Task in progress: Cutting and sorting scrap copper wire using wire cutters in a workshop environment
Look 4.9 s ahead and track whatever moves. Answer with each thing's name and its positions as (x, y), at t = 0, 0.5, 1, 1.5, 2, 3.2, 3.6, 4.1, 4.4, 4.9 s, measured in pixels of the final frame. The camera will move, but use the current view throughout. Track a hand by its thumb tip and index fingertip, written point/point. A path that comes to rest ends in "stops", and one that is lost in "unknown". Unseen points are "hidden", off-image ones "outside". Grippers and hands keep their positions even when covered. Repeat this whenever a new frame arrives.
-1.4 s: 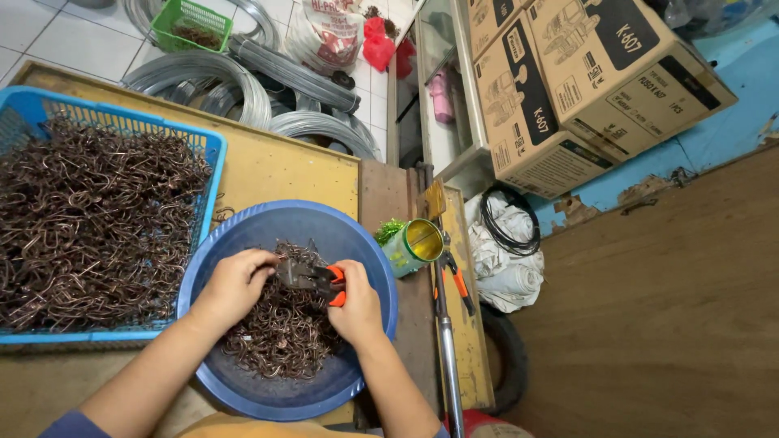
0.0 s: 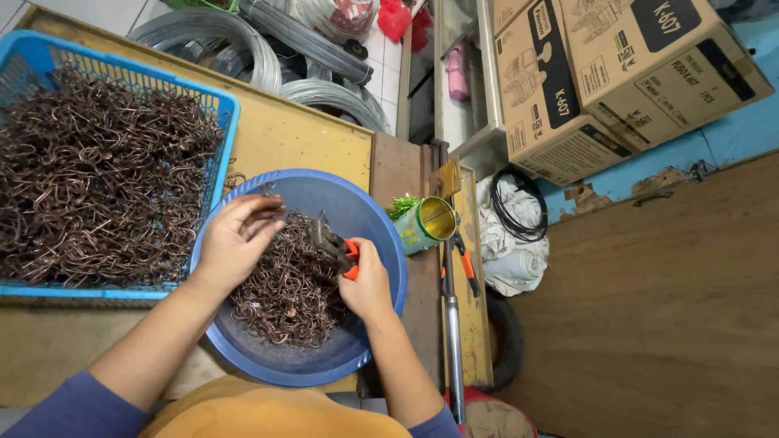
small piece of scrap copper wire: (270, 213) (278, 226) (281, 228) (289, 230) (288, 232) (288, 240) (288, 237) (282, 234) (284, 227) (295, 233)
left hand: (281, 226)/(275, 201) (287, 229)/(285, 217) (282, 232)/(277, 214) (284, 228)/(298, 207) (273, 241)/(277, 195) (303, 261)/(296, 231) (285, 246)/(294, 226) (279, 241)/(280, 221) (271, 239)/(283, 214) (292, 238)/(297, 235)

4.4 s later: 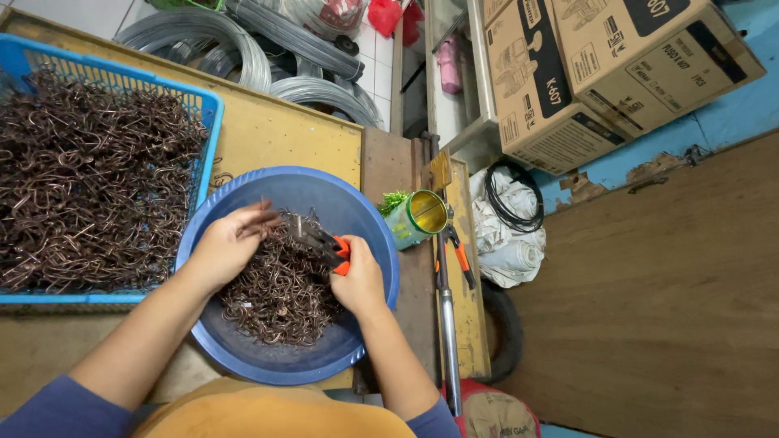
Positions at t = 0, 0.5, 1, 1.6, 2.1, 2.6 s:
orange-handled wire cutters: (331, 248) (346, 242) (345, 242) (336, 248) (334, 247) (330, 251)
small piece of scrap copper wire: (273, 225) (282, 231) (279, 231) (290, 240) stops
left hand: (260, 237)/(271, 212) (280, 236)/(285, 232) (282, 237)/(279, 236) (289, 248)/(279, 247) (292, 252)/(287, 254) (291, 255)/(284, 258)

